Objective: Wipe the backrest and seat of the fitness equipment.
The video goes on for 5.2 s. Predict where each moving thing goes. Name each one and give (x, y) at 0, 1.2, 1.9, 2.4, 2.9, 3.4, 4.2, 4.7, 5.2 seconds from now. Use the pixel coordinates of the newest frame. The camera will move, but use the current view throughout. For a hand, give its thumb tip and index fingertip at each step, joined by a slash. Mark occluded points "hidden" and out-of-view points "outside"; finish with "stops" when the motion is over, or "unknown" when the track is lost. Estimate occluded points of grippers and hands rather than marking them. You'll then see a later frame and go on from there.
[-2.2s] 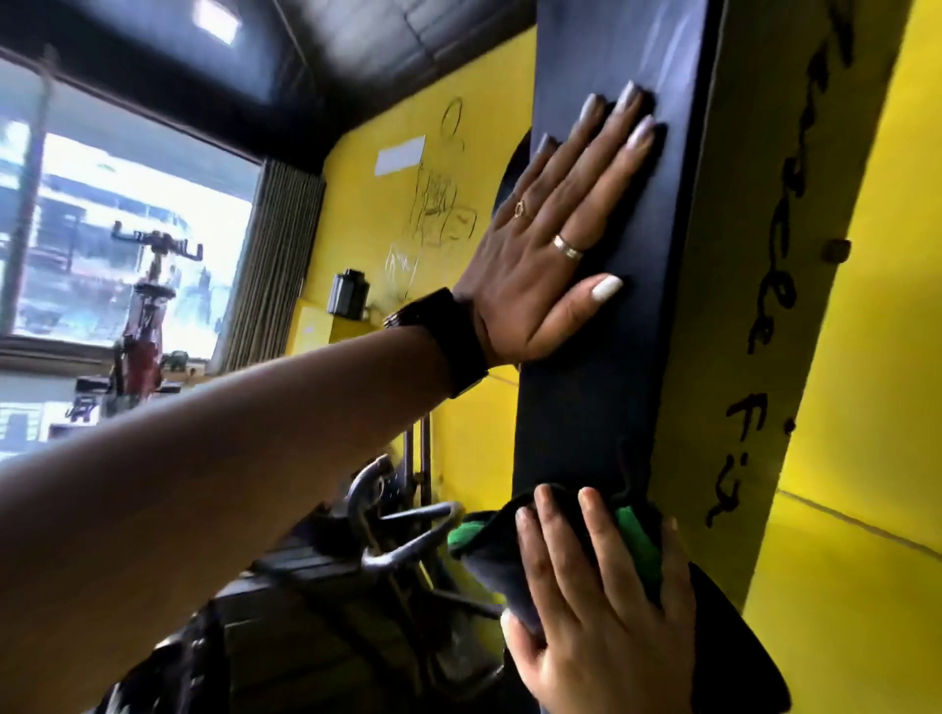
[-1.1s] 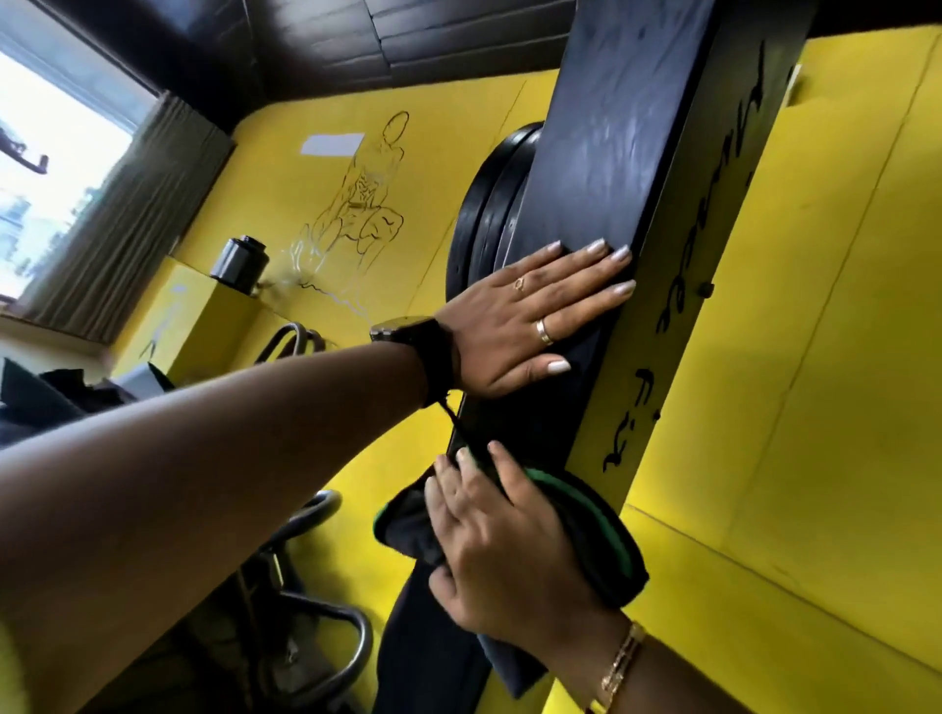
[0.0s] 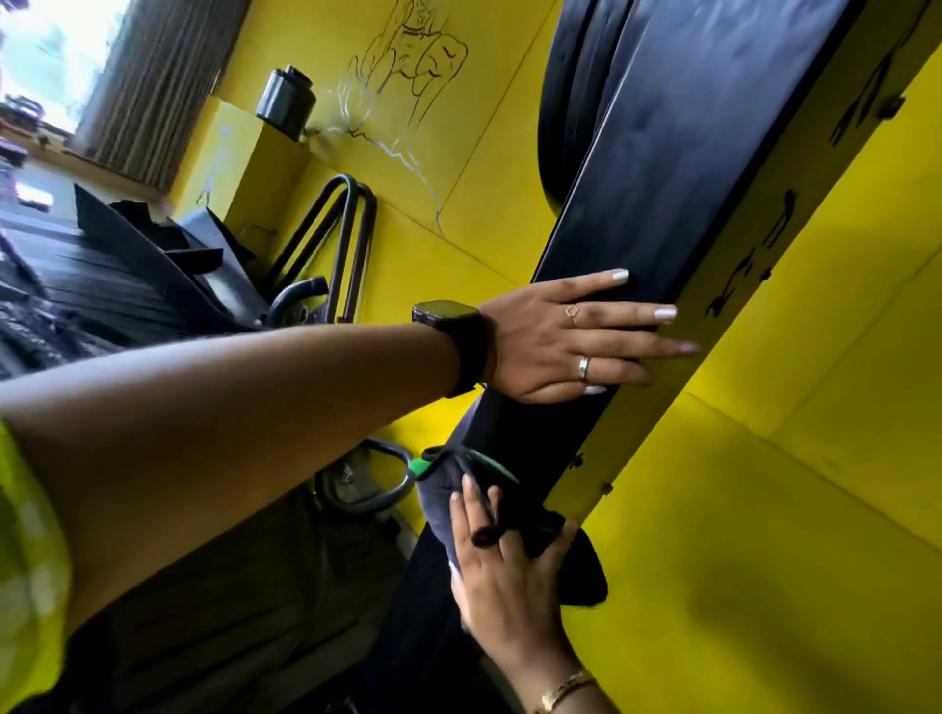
dark cleaning cloth with green trim: (500, 523) (445, 609) (425, 614) (414, 639) (447, 655) (487, 674) (653, 408) outside outside
left hand: (611, 369)/(639, 348) (553, 488)/(581, 437) (544, 493)/(563, 456) unknown
right hand: (470, 569)/(476, 489) (430, 642)/(435, 627) (414, 658)/(418, 649) (406, 707)/(408, 662) unknown

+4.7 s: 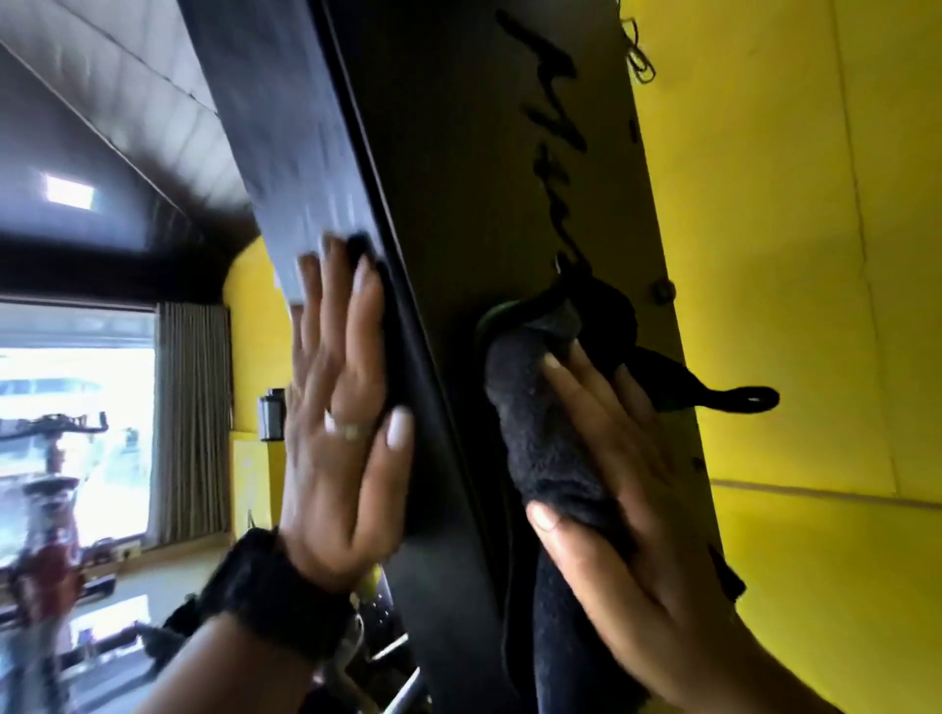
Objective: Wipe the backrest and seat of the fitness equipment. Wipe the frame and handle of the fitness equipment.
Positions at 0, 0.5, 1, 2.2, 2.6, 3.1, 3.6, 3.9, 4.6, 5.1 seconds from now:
dark cleaning cloth with green trim: (562, 439) outside outside hidden hidden hidden hidden hidden hidden hidden

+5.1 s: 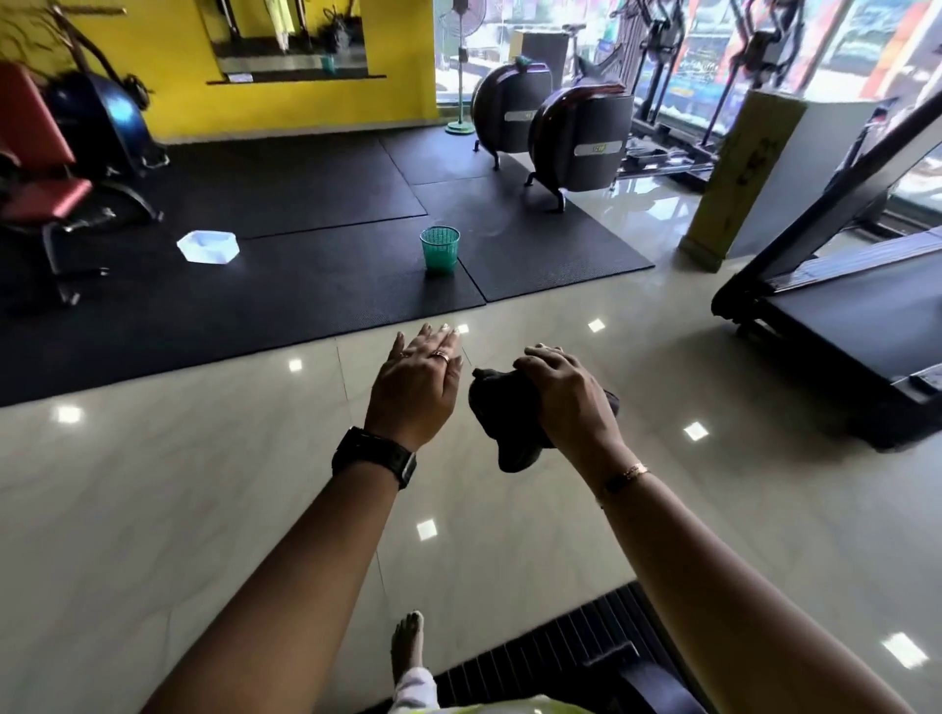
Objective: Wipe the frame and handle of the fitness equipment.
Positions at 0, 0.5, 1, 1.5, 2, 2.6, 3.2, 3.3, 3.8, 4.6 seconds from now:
dark cleaning cloth with green trim: (515, 417) (480, 303) (555, 283) (651, 249) (738, 253) (836, 270) outside outside outside outside
left hand: (459, 356)/(452, 329) (443, 253)/(447, 249) (525, 235)/(530, 230) (632, 213)/(637, 211) (734, 201)/(745, 208) (846, 224)/(869, 234) outside outside outside outside
right hand: (540, 394)/(520, 367) (500, 289)/(492, 273) (575, 272)/(571, 257) (671, 242)/(664, 233) (765, 245)/(764, 235) (867, 268)/(875, 259) outside outside outside outside

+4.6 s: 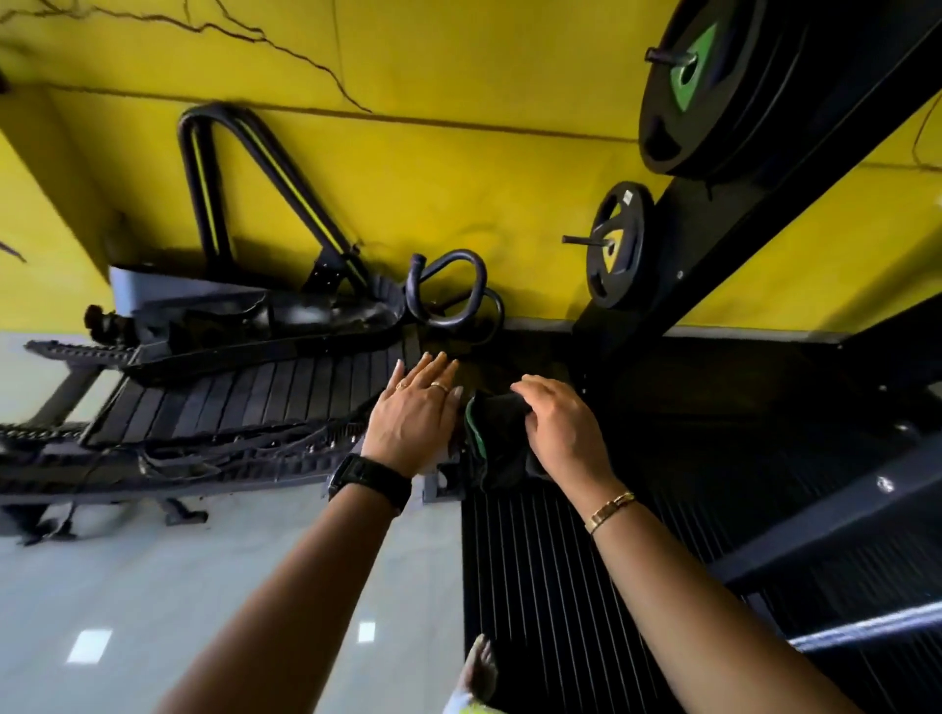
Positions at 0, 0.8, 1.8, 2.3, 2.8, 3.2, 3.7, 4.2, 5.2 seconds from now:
dark cleaning cloth with green trim: (505, 440) (630, 288) (847, 36) outside outside outside outside outside outside
left hand: (459, 389)/(453, 357) (620, 242)/(616, 235) outside outside outside outside outside outside outside
right hand: (541, 421)/(519, 390) (654, 278)/(648, 254) outside outside outside outside outside outside outside

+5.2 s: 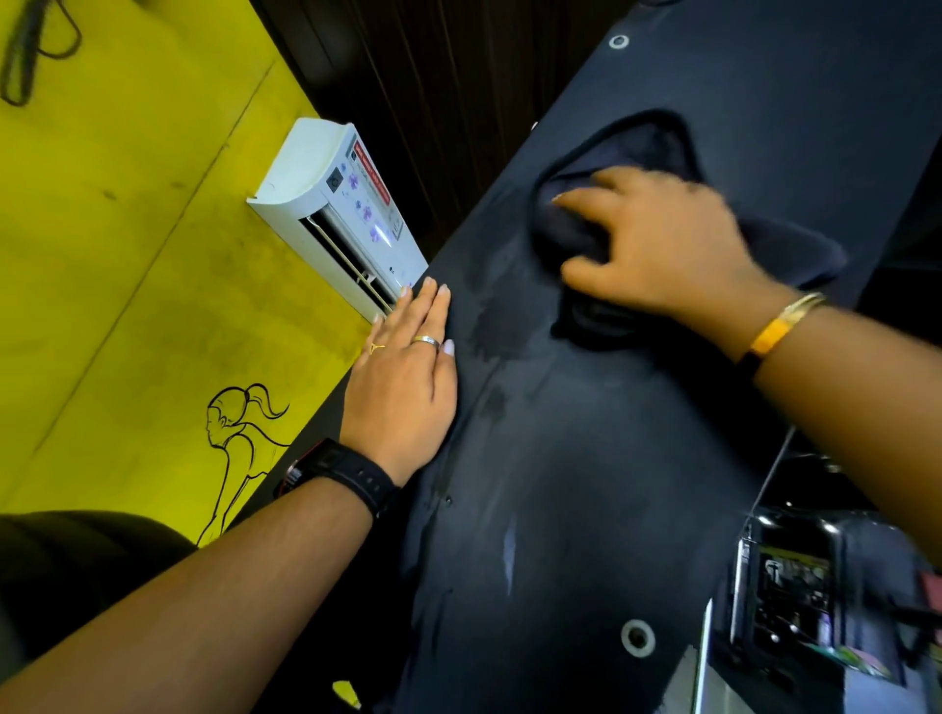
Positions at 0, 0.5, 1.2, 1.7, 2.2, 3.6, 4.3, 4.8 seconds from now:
dark cleaning cloth with green trim: (648, 228) (716, 227) (835, 138) (641, 153) (600, 152) (719, 234) (711, 304) (501, 497)
left hand: (446, 341)/(440, 285) (450, 339)/(444, 282) (508, 282)/(512, 223) (503, 283)/(513, 226) (500, 284)/(509, 228) (511, 284)/(509, 231) (458, 334)/(483, 283) (421, 363)/(440, 314)
right hand: (564, 261)/(562, 205) (646, 252)/(632, 189) (750, 154)/(758, 92) (576, 174)/(562, 126) (536, 163)/(535, 121) (658, 255)/(643, 202) (674, 344)/(602, 294) (429, 598)/(400, 508)

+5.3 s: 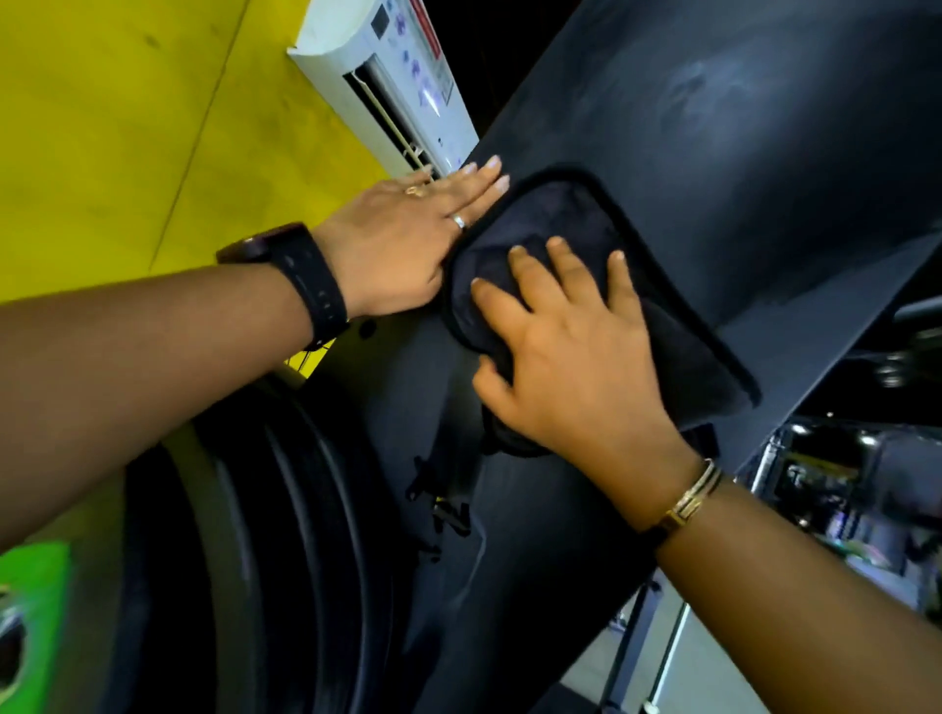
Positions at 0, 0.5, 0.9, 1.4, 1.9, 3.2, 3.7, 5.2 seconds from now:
dark cleaning cloth with green trim: (581, 309) (506, 328) (552, 236) (543, 302) (532, 437) (609, 472) (579, 364) (424, 323)
left hand: (454, 245)/(500, 172) (357, 426)/(333, 358) (352, 441)/(334, 359) (353, 439)/(335, 358) (352, 436)/(335, 361) (356, 439)/(335, 368) (353, 436)/(332, 364) (356, 431)/(334, 348)
right hand: (489, 369)/(492, 296) (429, 380)/(431, 307) (459, 258)/(476, 191) (459, 325)/(470, 271) (456, 447)/(471, 376) (529, 492)/(535, 413) (494, 383)/(507, 309) (342, 362)/(361, 308)

